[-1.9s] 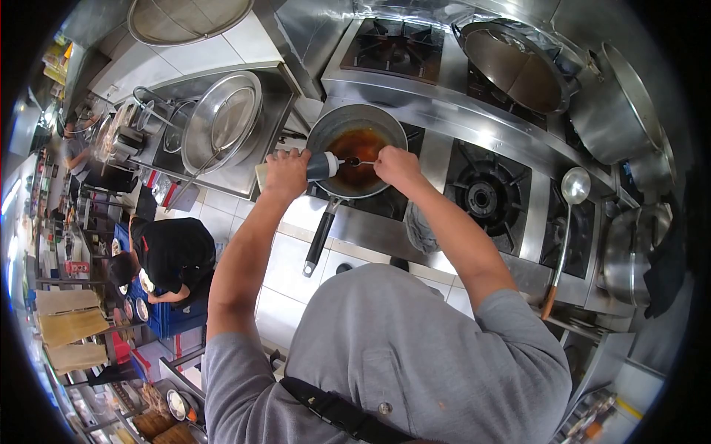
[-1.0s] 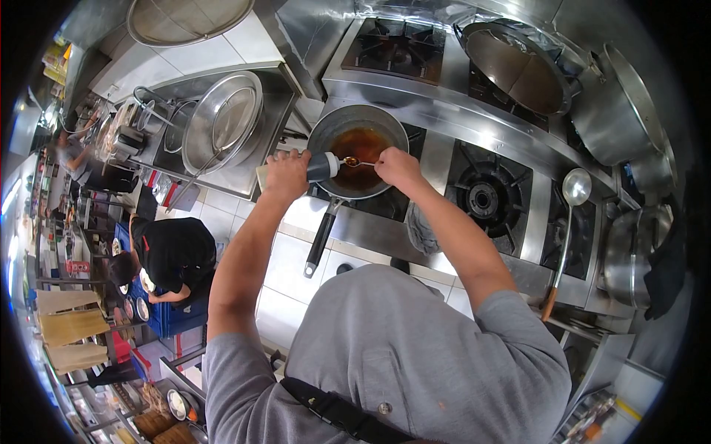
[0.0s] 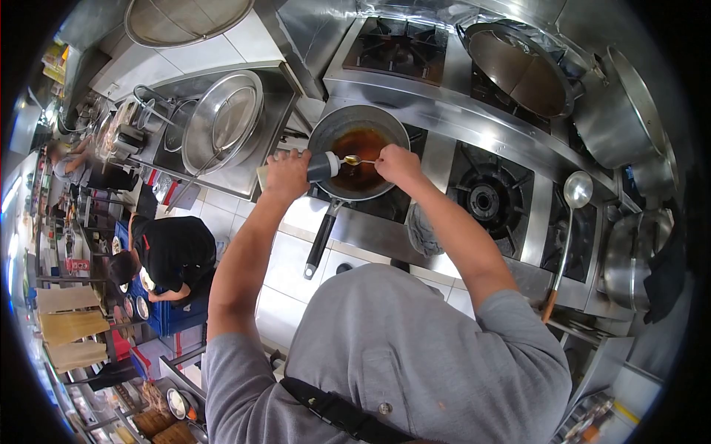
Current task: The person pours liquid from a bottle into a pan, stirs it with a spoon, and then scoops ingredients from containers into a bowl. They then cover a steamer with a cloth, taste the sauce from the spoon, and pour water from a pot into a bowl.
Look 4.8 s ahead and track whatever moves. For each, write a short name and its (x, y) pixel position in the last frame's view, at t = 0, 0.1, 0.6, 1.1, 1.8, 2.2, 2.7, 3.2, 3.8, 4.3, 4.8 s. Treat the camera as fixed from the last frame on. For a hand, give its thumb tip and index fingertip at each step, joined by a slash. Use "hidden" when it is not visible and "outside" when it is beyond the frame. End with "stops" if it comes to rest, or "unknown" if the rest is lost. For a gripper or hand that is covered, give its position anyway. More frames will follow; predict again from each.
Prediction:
squeeze bottle of dark sauce: (301, 170) (301, 169) (301, 168) (300, 168) (311, 165) (273, 181) (234, 234) (266, 257) (562, 396) (630, 405) (623, 402)
small metal spoon: (367, 161) (367, 161) (365, 162) (367, 159) (382, 160) (366, 179) (359, 178) (424, 215) (476, 421) (446, 432) (481, 425)
left hand: (302, 181)/(305, 157) (302, 181)/(305, 157) (300, 176)/(304, 156) (300, 177)/(303, 157) (311, 188)/(297, 156) (285, 190)/(273, 166) (244, 245)/(233, 223) (282, 277)/(258, 237) (554, 406)/(574, 389) unknown
right hand: (381, 161)/(386, 163) (381, 160)/(386, 163) (379, 162)/(383, 164) (376, 161)/(383, 162) (392, 167)/(395, 167) (372, 181)/(379, 181) (365, 169)/(370, 170) (431, 240)/(432, 238) (469, 426)/(465, 425) (442, 433)/(439, 430) (478, 427)/(473, 425)

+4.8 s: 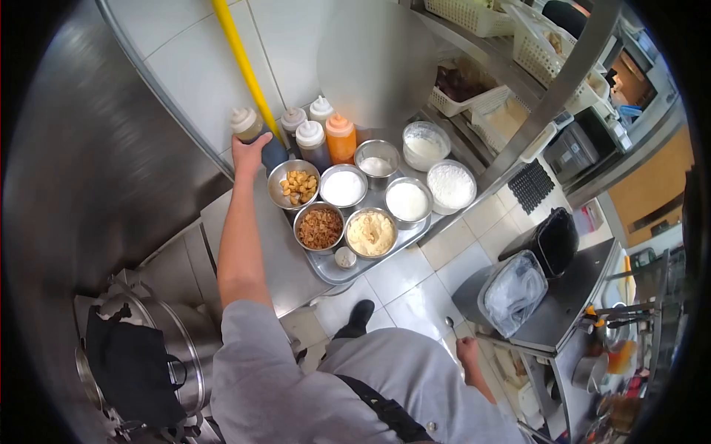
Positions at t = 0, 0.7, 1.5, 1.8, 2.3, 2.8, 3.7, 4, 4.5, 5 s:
small metal spoon: (453, 331) (471, 378) outside outside outside outside (597, 415) (596, 423) (606, 422) (591, 435)
large green cloth: hidden hidden (605, 370) (605, 370) (595, 380) (593, 384) (593, 396) (596, 391) stops
left hand: (268, 134)/(250, 127) (264, 143)/(261, 135) (545, 433)/(553, 429) (592, 392)/(600, 387) (584, 388)/(586, 384) (586, 397)/(586, 393) (603, 402)/(603, 399) (602, 401)/(609, 393) (606, 425)/(603, 426) (586, 442)/(586, 440)
right hand: (458, 340)/(460, 344) (471, 388)/(467, 390) outside outside outside outside (595, 421)/(592, 421) (592, 431)/(590, 430) unknown

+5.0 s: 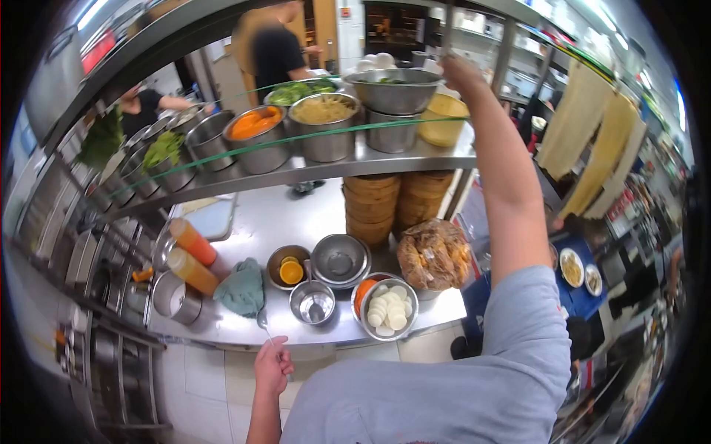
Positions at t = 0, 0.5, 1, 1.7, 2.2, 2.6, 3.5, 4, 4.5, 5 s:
small metal spoon: (267, 331) (277, 337) (262, 356) (266, 357) (264, 355) (268, 349) (239, 329) (185, 353) (152, 391) (108, 358)
white paper towel: hidden (437, 66) (440, 64) (444, 64) (445, 65) (443, 67) (387, 166) (189, 345) (143, 366) (118, 374)
left hand: (277, 345)/(283, 341) (289, 354)/(292, 344) (276, 370)/(278, 362) (281, 368)/(284, 363) (277, 366)/(281, 361) (282, 361)/(285, 356) (251, 342)/(261, 338) (197, 367)/(204, 370) (155, 405)/(167, 408) (120, 378)/(127, 382)
right hand: (444, 73)/(443, 65) (449, 67)/(448, 61) (451, 67)/(455, 61) (454, 69)/(456, 61) (458, 70)/(458, 58) (452, 77)/(454, 70) (385, 229)/(395, 201) (199, 331)/(185, 331) (140, 363)/(139, 362) (117, 371)/(119, 375)

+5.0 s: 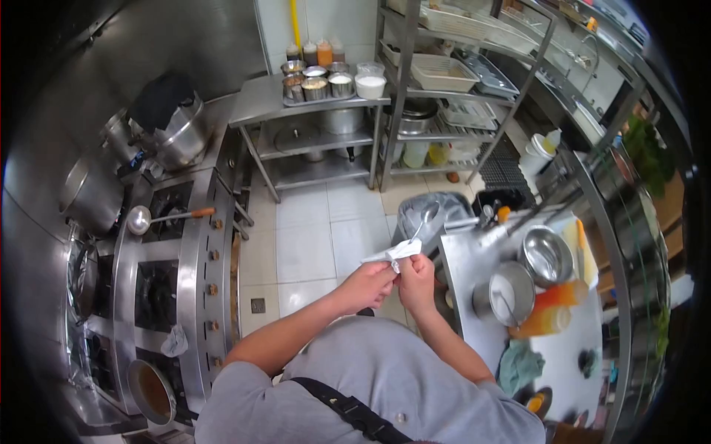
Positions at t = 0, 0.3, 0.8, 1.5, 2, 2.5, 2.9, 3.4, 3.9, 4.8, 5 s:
small metal spoon: (417, 232) (375, 199) (300, 74) (312, 74) (302, 74) (303, 77) (304, 80) (308, 75) hidden hidden hidden
white paper towel: (397, 253) (388, 185) (380, 184) (361, 138) (363, 139) (368, 142) stops
left hand: (396, 268)/(397, 283) (370, 209)/(375, 220) (284, 84)/(289, 78) (304, 74)/(302, 76) (297, 70)/(295, 73) (303, 84)/(302, 86) (300, 78)/(297, 80) (302, 70)/(302, 72) (308, 87)/(306, 91) (305, 70)/(304, 72) (309, 72)/(307, 73)
right hand: (401, 251)/(393, 253) (398, 177)/(393, 180) (385, 178)/(381, 181) (364, 134)/(361, 138) (365, 136)/(362, 140) (371, 139)/(368, 143) stops

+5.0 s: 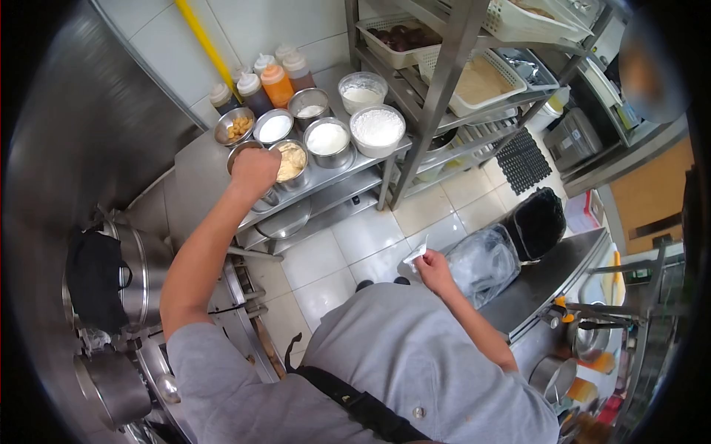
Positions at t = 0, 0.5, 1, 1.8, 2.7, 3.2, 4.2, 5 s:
small metal spoon: hidden hidden hidden (272, 161) (443, 286) hidden hidden hidden
white paper towel: (414, 258) (410, 256) (408, 256) (410, 251) (416, 247) (460, 257) (448, 263) (448, 263)
left hand: (271, 160)/(268, 159) (258, 161)/(257, 162) (246, 171)/(247, 170) (256, 155)/(256, 153) (453, 253)/(454, 262) (510, 285)/(517, 265) (530, 376)/(528, 373) (496, 376)/(485, 373)
right hand: (416, 256)/(410, 259) (412, 255)/(407, 257) (412, 257)/(406, 259) (413, 253)/(408, 256) (443, 297)/(447, 287) (497, 348)/(494, 344) (544, 382)/(536, 382) (505, 379)/(501, 384)

